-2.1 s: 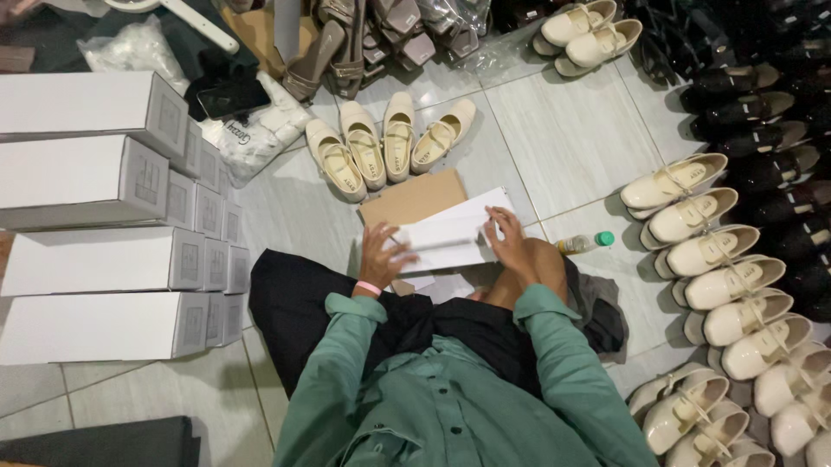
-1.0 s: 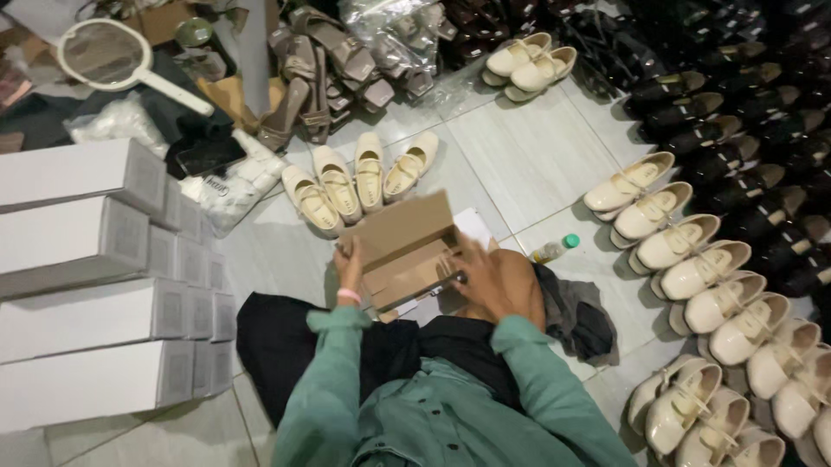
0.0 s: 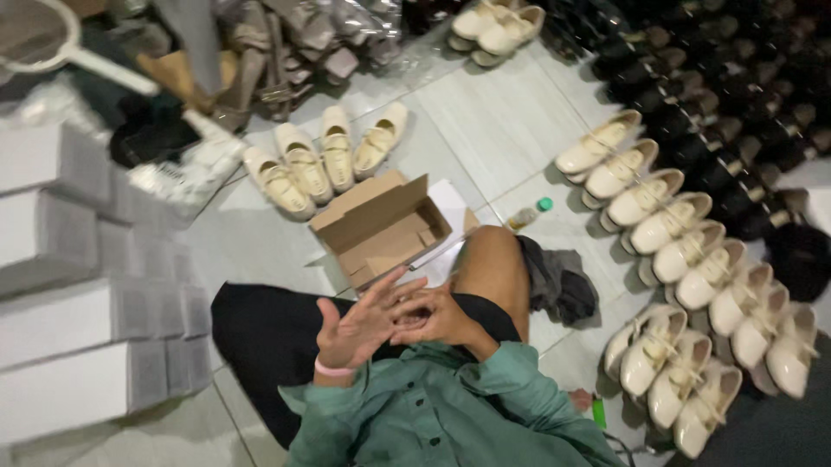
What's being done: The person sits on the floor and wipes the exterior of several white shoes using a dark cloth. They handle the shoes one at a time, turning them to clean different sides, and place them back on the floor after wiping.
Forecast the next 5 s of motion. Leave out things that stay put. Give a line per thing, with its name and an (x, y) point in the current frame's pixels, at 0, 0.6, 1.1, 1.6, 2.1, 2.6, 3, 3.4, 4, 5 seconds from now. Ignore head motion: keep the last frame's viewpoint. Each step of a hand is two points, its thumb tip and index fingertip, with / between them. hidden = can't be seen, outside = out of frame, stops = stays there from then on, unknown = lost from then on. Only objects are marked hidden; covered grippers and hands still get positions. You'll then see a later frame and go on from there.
dark grey cloth: (561, 283) (561, 283) (561, 265) (582, 297) (547, 310) (549, 292) (537, 258) (555, 264) (564, 259) (501, 255)
small clear bottle with green cap: (528, 214) (528, 214) (528, 214) (528, 214) (528, 214) (528, 214) (530, 208) (540, 222) (567, 229) (538, 218)
cream Mary Jane shoe: (597, 141) (597, 141) (597, 141) (597, 141) (597, 141) (597, 141) (597, 141) (597, 141) (610, 133) (280, 316)
cream Mary Jane shoe: (591, 167) (591, 167) (591, 167) (591, 167) (591, 167) (591, 167) (591, 167) (591, 167) (602, 159) (296, 350)
left hand: (317, 299)/(404, 272) (396, 248)/(439, 247) (450, 284)/(462, 275) (582, 306)/(587, 264) (533, 264)/(544, 250) (522, 317)/(521, 301) (461, 244)/(459, 235) (548, 153)/(536, 146) (599, 149)/(591, 153) (241, 333)/(220, 327)
right hand: (396, 339)/(393, 316) (497, 292)/(504, 294) (584, 280)/(592, 279) (604, 287)/(605, 292) (573, 350)/(554, 316) (574, 258)/(574, 250) (535, 207)/(566, 194) (541, 214)/(558, 209) (547, 220)/(560, 219) (555, 215)/(548, 226)

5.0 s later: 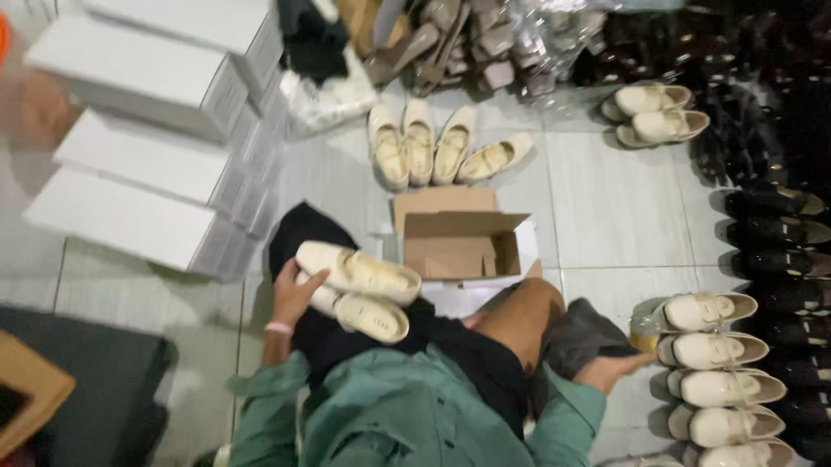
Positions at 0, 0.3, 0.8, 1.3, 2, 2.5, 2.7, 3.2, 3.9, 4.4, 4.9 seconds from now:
dark grey cloth: (584, 337) (595, 329) (601, 334) (617, 324) (579, 356) (546, 349) (552, 339) (545, 321) (551, 320) (549, 331) (549, 331)
small clear bottle with green cap: (647, 328) (666, 328) (672, 338) (634, 296) (651, 304) stops
cream Mary Jane shoe: (360, 271) (382, 258) (418, 247) (438, 326) (455, 325) (460, 336) (458, 335) (455, 334) (451, 335) (442, 312) (451, 317)
cream Mary Jane shoe: (362, 313) (370, 283) stops
left hand: (326, 270)/(310, 252) (359, 262)/(340, 234) (417, 227)/(412, 196) (449, 262)/(475, 273) (465, 269)/(490, 264) (457, 267)/(504, 275) (456, 267)/(503, 274) (453, 271)/(500, 276) (451, 271)/(494, 289) (445, 301)/(460, 258) (436, 308)/(453, 265)
right hand: (668, 337)/(649, 340) (675, 338)/(648, 341) (700, 342)/(663, 346) (673, 277)/(686, 306) (569, 343)/(578, 335) (495, 344)/(508, 330) (500, 340)/(513, 320) (500, 337)/(510, 324) (509, 319)/(522, 297) (468, 292)/(500, 271) (480, 326)/(494, 313)

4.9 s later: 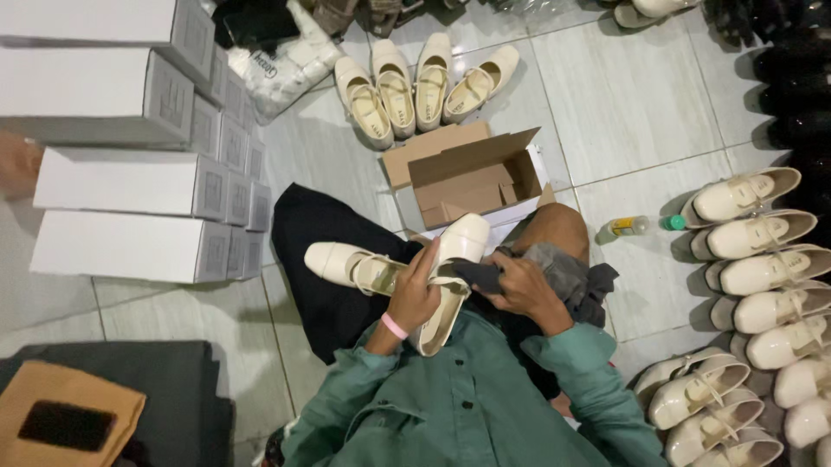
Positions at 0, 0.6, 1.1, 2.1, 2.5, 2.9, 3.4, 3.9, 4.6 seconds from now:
dark grey cloth: (545, 276) (547, 278) (543, 276) (548, 282) (544, 273) (556, 273) (549, 289) (540, 268) (535, 293)
cream Mary Jane shoe: (449, 283) (449, 290) (450, 292) (452, 292) (455, 287) (454, 289) (438, 289) (438, 292) (431, 301)
left hand: (429, 281)/(434, 236) (436, 282)/(439, 243) (445, 280)/(439, 247) (439, 278)/(439, 247) (449, 284)/(415, 240) (436, 291)/(432, 247) (432, 269)/(437, 249) (442, 271)/(447, 253) (434, 279)/(440, 264)
right hand: (477, 287)/(489, 271) (487, 285)/(496, 274) (486, 280)/(500, 276) (492, 304)/(503, 292) (487, 282)/(503, 271) (504, 261)/(518, 249) (488, 300)/(510, 283) (485, 275)/(499, 257) (466, 310)/(488, 306)

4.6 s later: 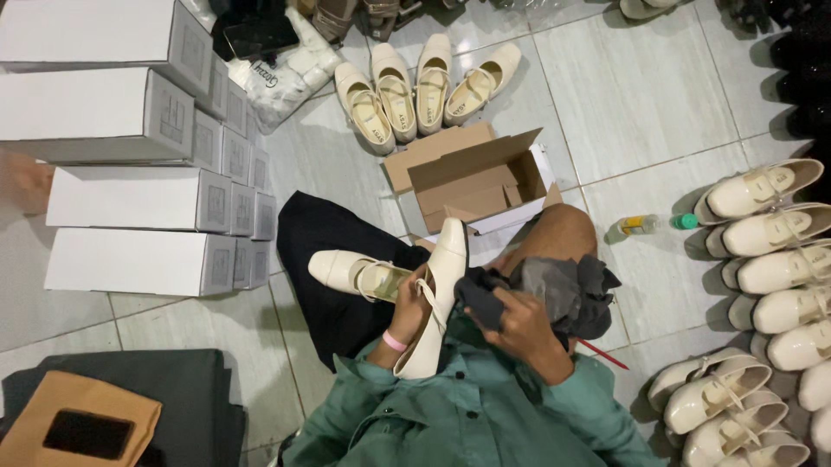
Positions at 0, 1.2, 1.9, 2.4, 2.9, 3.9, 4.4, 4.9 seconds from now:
dark grey cloth: (539, 291) (530, 290) (532, 293) (537, 284) (536, 285) (528, 296) (543, 278) (625, 262)
cream Mary Jane shoe: (435, 300) (434, 296) (436, 296) (436, 292) (436, 295) (437, 293) (422, 301) (452, 282)
left hand: (438, 278)/(443, 262) (433, 284)/(434, 261) (439, 284)/(438, 260) (436, 289)/(434, 263) (436, 282)/(435, 263) (435, 278)/(425, 260) (424, 313)/(421, 296) (466, 343)/(450, 274)
right hand: (469, 310)/(491, 305) (455, 301)/(481, 298) (459, 298)/(481, 297) (461, 291)/(477, 287) (462, 290)/(477, 289) (454, 320)/(471, 310) (544, 259)/(547, 264) (653, 216)/(689, 221)

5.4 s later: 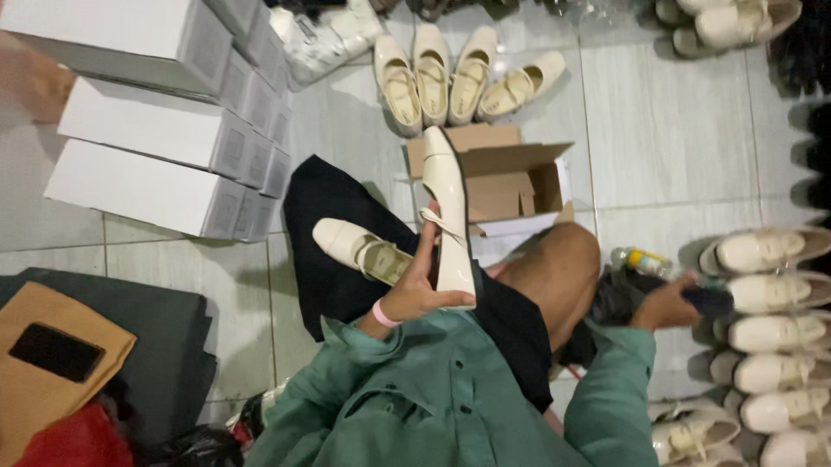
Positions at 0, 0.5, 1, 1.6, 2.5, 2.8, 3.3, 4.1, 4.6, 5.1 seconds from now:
dark grey cloth: (621, 301) (633, 295) (635, 291) (562, 317) (551, 280) (561, 281) (556, 310) (550, 318) stops
small clear bottle with green cap: (647, 263) (735, 301) (660, 265) (689, 263) stops
cream Mary Jane shoe: (449, 217) (448, 207) (444, 212) (511, 273) (506, 280) (501, 272) (496, 233) (476, 251) (493, 284) (488, 271)
left hand: (471, 299)/(432, 205) (409, 304)/(432, 213) (377, 296)/(427, 211) (461, 367)/(493, 247) (456, 380)/(502, 261) (472, 376)/(498, 255) (496, 376)/(495, 242) (458, 263)/(463, 231) (442, 254)/(499, 271) (409, 245)/(488, 256)
right hand: (698, 265)/(687, 287) (667, 293)/(734, 313) (694, 254)/(699, 280) (545, 330)/(555, 314) (552, 315)/(561, 297) (553, 301)/(553, 281) (498, 327)/(518, 324) (500, 321)/(512, 318) (495, 327)/(507, 325) (480, 320)/(510, 305)

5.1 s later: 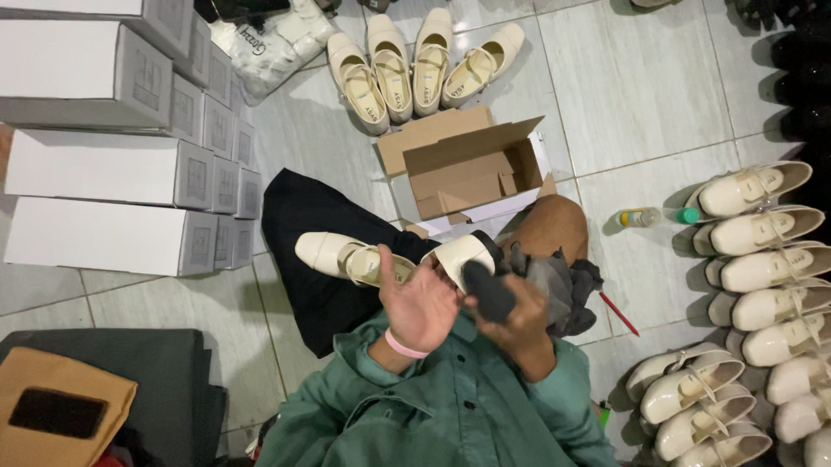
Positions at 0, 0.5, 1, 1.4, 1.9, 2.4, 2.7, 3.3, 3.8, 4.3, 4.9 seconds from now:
cream Mary Jane shoe: (460, 258) (456, 256) (452, 251) (449, 254) (451, 252) (441, 243) (435, 212) (473, 270) (475, 264) (468, 255) (470, 254)
left hand: (376, 247)/(456, 242) (374, 259)/(444, 244) (371, 264)/(441, 235) (368, 269)/(434, 236) (371, 260)/(444, 236) (436, 264)/(448, 238) (448, 331)/(455, 266) (427, 309)/(447, 249) (408, 303)/(417, 237) (414, 319)/(402, 237) (421, 330)/(445, 279)
right hand: (465, 306)/(492, 285) (474, 304)/(498, 298) (471, 312)/(493, 302) (477, 302)/(498, 295) (473, 304)/(496, 297) (480, 314)/(501, 292) (478, 310)/(499, 292) (475, 282)/(486, 269) (460, 318)/(477, 301) (466, 316)/(487, 303) (470, 307)/(479, 297)

